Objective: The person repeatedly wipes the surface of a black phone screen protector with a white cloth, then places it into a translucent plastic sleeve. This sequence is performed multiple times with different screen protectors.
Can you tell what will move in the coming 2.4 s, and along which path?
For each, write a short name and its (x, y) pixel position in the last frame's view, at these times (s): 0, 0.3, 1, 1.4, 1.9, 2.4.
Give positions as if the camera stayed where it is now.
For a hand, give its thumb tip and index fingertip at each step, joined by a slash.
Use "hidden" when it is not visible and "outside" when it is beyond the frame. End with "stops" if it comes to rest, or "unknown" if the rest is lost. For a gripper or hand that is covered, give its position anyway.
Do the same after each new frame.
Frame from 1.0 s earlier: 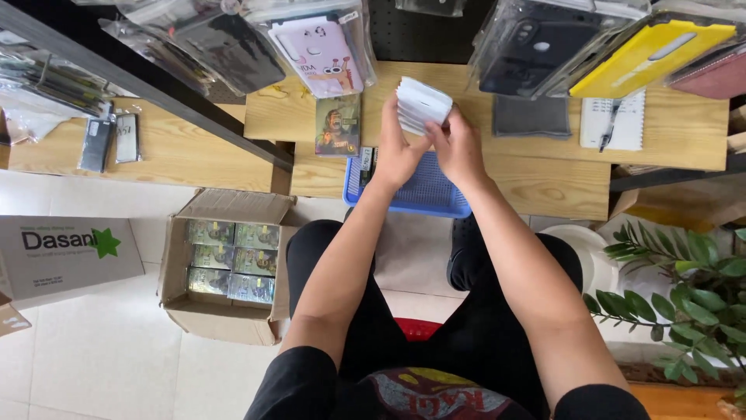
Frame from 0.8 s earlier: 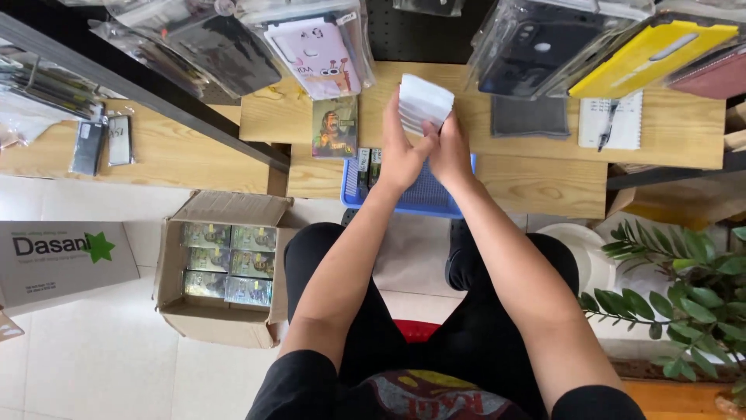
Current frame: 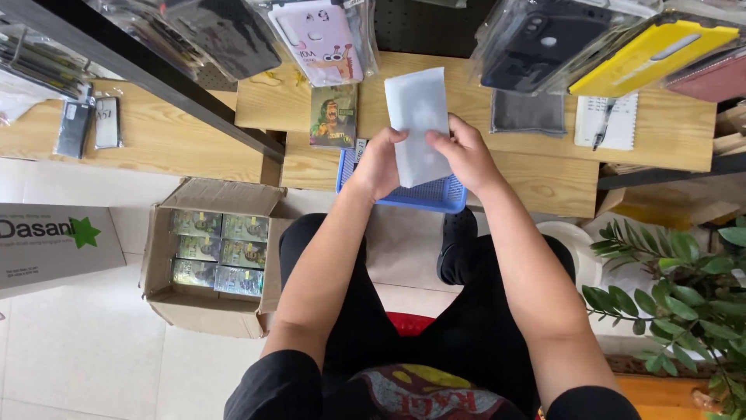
left hand: (408, 130)/(431, 124) (414, 151)/(416, 127) (406, 156)/(408, 131) (399, 152)/(404, 131) (422, 156)/(417, 130) (421, 153)/(411, 125)
right hand: (429, 134)/(425, 126) (446, 132)/(451, 132) (438, 144)/(443, 139) (447, 141)/(451, 133) (426, 148)/(434, 138) (446, 143)/(450, 140)

